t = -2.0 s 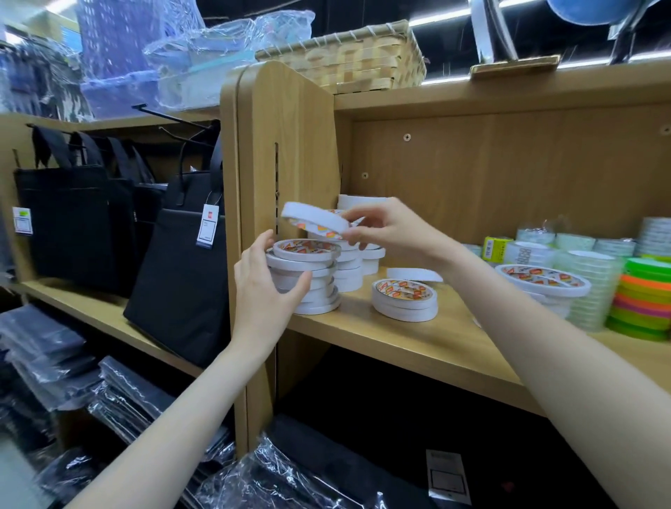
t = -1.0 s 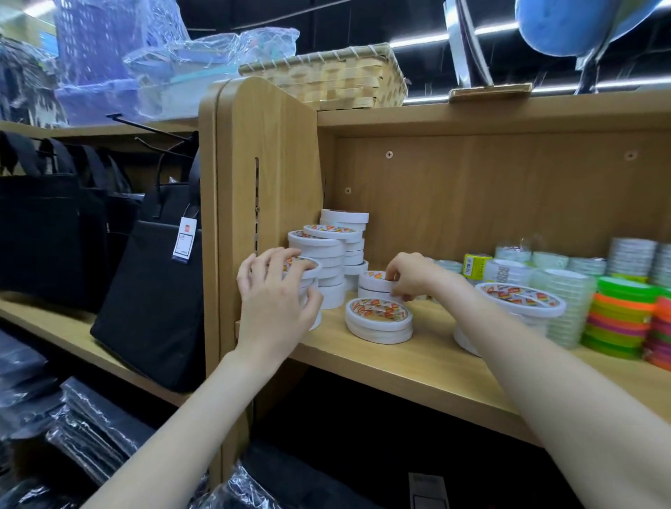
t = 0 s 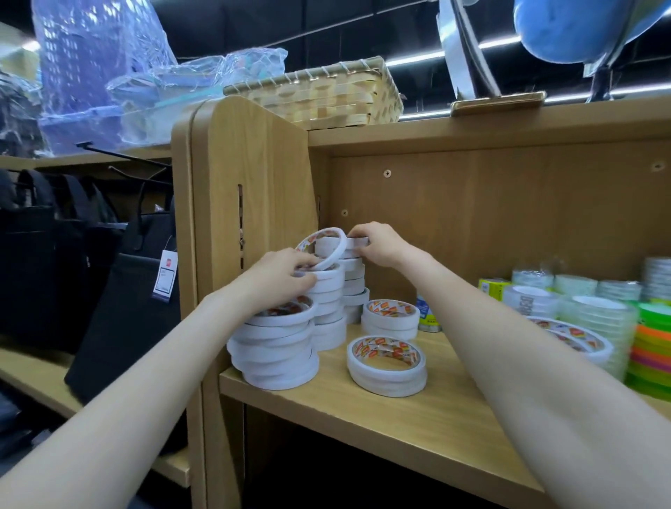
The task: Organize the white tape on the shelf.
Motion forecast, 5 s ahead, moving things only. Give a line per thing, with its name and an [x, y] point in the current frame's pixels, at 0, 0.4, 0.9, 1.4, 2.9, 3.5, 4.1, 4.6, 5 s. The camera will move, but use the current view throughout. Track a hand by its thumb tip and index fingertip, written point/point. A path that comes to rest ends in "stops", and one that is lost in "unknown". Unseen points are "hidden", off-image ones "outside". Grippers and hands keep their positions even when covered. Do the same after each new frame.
thin white tape roll: [322, 249] [325, 264] stops
white tape roll: [352, 241] [393, 268] [393, 304] [393, 304] [393, 304] hidden hidden hidden hidden
white tape roll: hidden [342, 251] [342, 251] [389, 242] [396, 296] stops
white tape roll: hidden hidden hidden hidden [403, 273] [388, 346] stops
white tape roll: hidden hidden hidden hidden [355, 270] [355, 270] [385, 265] [395, 283] [395, 283]
thin white tape ring: hidden hidden hidden hidden hidden hidden hidden [352, 285] [378, 223]
left hand: [316, 271]/[330, 263] [314, 254]/[315, 251] [320, 261]/[316, 262] [320, 264]/[316, 261] [320, 263]/[314, 257] stops
right hand: [360, 242]/[347, 236] [415, 276]/[407, 275] [372, 255]/[366, 241] [405, 252]/[401, 251] [425, 287]/[423, 286] [381, 269]/[363, 254] [398, 267]/[393, 267] [359, 283]/[347, 278] [390, 227]/[385, 226]

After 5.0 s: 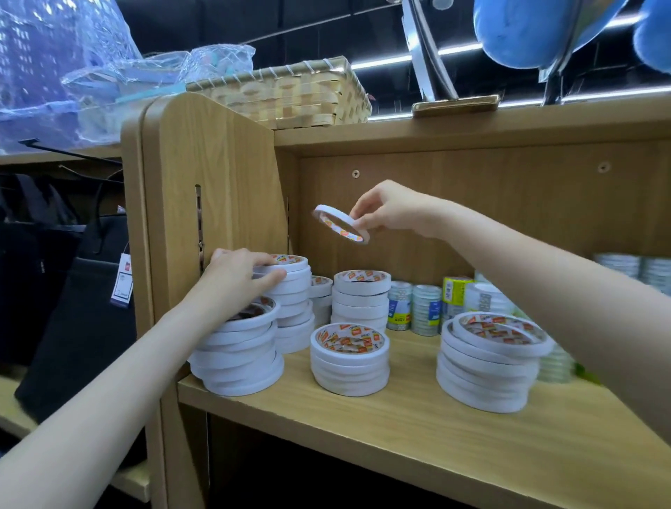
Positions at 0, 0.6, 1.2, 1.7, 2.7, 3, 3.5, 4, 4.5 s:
thin white tape roll: [284, 261] [284, 261] [280, 249] [357, 312] [362, 330] stops
thin white tape ring: [341, 224] [412, 353] stops
white tape roll: hidden hidden [282, 279] [282, 279] [308, 246] [305, 237] [290, 272] [300, 266] [293, 266]
white tape roll: hidden hidden hidden [290, 297] [306, 257] [293, 281] [287, 287] [302, 280] hidden
white tape roll: hidden hidden hidden hidden [282, 300] [282, 300] [282, 300] [282, 300] [275, 279]
left hand: [282, 265]/[278, 257] [276, 265]/[276, 252] [250, 266]/[259, 237] [271, 282]/[278, 272] [261, 273]/[266, 252] [275, 281]/[278, 278] [269, 280]/[263, 294] [271, 281]/[263, 293] [282, 318]/[260, 303]
right hand: [353, 228]/[349, 226] [338, 264]/[326, 245] [304, 260]/[300, 256] [384, 332]/[383, 328] [322, 250]/[316, 250] [323, 247]/[318, 246] [306, 284]/[304, 282] [311, 282]/[307, 267] [306, 286]/[296, 283]

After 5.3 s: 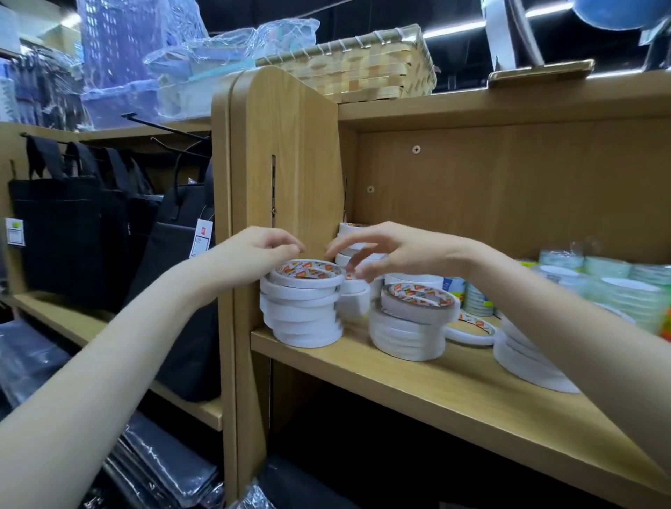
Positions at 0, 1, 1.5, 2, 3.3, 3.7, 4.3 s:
thin white tape roll: [307, 273] [348, 242] [414, 277] stops
left hand: [302, 244]/[314, 246] [315, 313]/[300, 318] [320, 316]/[302, 315] [337, 286]/[320, 285] [338, 260]/[348, 247] [341, 253]/[341, 260] [335, 264]/[352, 249]
right hand: [353, 274]/[328, 261] [367, 252]/[363, 254] [426, 284]/[424, 281] [357, 279]/[347, 278] [436, 241]/[423, 241] [362, 250]/[360, 243] [366, 249]/[365, 233]

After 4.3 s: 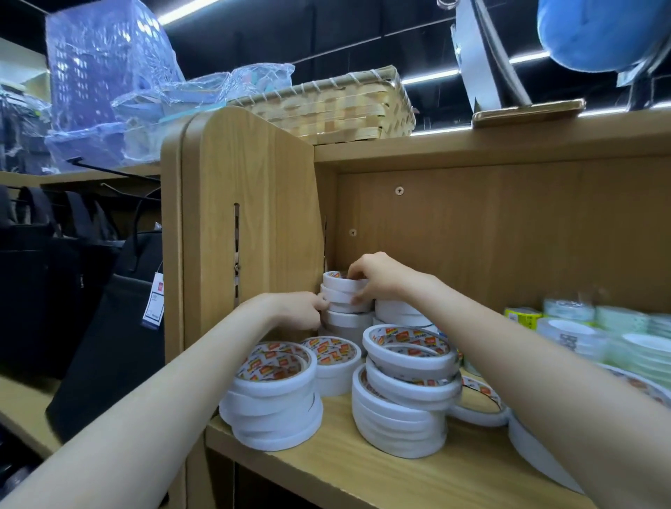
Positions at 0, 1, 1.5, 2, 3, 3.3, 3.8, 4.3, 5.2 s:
thin white tape roll: [410, 348] [410, 348] [418, 344] [425, 343] stops
thin wide white tape ring: [272, 365] [272, 365] [281, 363] [263, 321] [287, 305] [326, 353] [326, 364] [327, 370] [327, 370]
white tape roll: hidden hidden hidden [260, 386] [377, 255] [404, 248] [380, 244] [347, 270] [347, 270]
white tape roll: hidden hidden hidden [264, 403] [362, 274] [401, 267] [411, 287] stops
left hand: [313, 322]/[333, 301] [300, 324]/[310, 320] [280, 413]/[264, 408] [259, 357]/[261, 361] [292, 336]/[292, 329] [315, 369]/[323, 350] [321, 339]/[328, 330] [352, 318]/[340, 272] [350, 333]/[378, 300]
right hand: [349, 302]/[348, 282] [354, 315]/[357, 309] [415, 392]/[386, 334] [295, 412]/[278, 370] [382, 293]/[387, 296] [416, 275]/[416, 266] [383, 257]/[390, 248] [405, 296]/[403, 287] [438, 315]/[437, 278]

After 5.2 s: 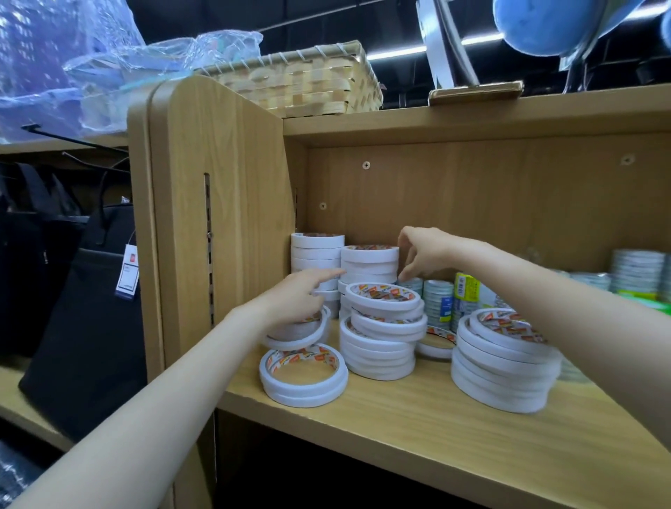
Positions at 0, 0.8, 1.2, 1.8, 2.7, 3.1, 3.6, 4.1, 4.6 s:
thin wide white tape ring: [299, 332] [299, 332] [293, 325] [286, 300] [281, 344] [249, 358] [258, 356] [258, 364] [253, 368]
short stack of white tape rolls: [297, 327] [297, 327] [297, 327] [297, 327] [297, 327] [288, 326] [292, 287] [296, 307] [300, 330]
left hand: [318, 297]/[345, 267] [323, 298]/[347, 264] [283, 298]/[307, 293] [249, 340]/[268, 318] [273, 385]/[271, 368] [250, 379]/[232, 377] [269, 375]/[243, 373] [267, 372]/[245, 379] [268, 377]/[250, 385]
right hand: [398, 280]/[399, 247] [385, 282]/[412, 265] [376, 248]/[378, 240] [304, 303]/[299, 300] [314, 317]/[300, 312] [323, 339]/[316, 333] [320, 302]/[322, 292] [325, 313]/[317, 305] [383, 278]/[380, 281]

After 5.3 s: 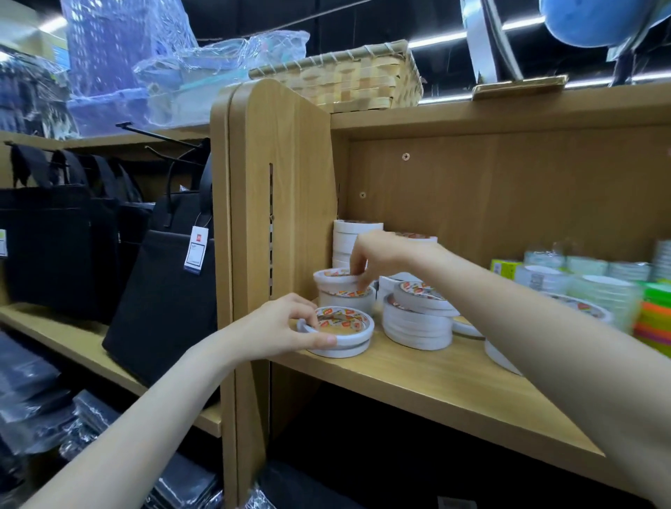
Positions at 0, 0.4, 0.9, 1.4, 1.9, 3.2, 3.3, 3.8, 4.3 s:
thin white tape ring: [468, 327] [468, 327] [468, 327] [468, 327] [475, 324] [452, 285] stops
thin wide white tape ring: [337, 325] [339, 328] [341, 328] [348, 330] [368, 342] stops
stack of large white tape rolls: [540, 336] [540, 336] [540, 336] [540, 336] [540, 336] [540, 336] [559, 344] [552, 340] [508, 330]
left hand: [338, 341]/[320, 345] [340, 341]/[319, 346] [337, 341]/[319, 346] [357, 320]/[344, 289] [423, 309]/[403, 306] [403, 295]/[402, 277] [437, 308]/[439, 292] [480, 352]/[494, 320] [473, 348]/[470, 318]
right hand: [359, 287]/[356, 280] [429, 269]/[436, 264] [448, 313]/[457, 307] [466, 304]/[461, 288] [471, 327]/[466, 315] [580, 344]/[578, 344] [574, 340]/[589, 350] [556, 348]/[587, 344] [542, 348]/[527, 307]

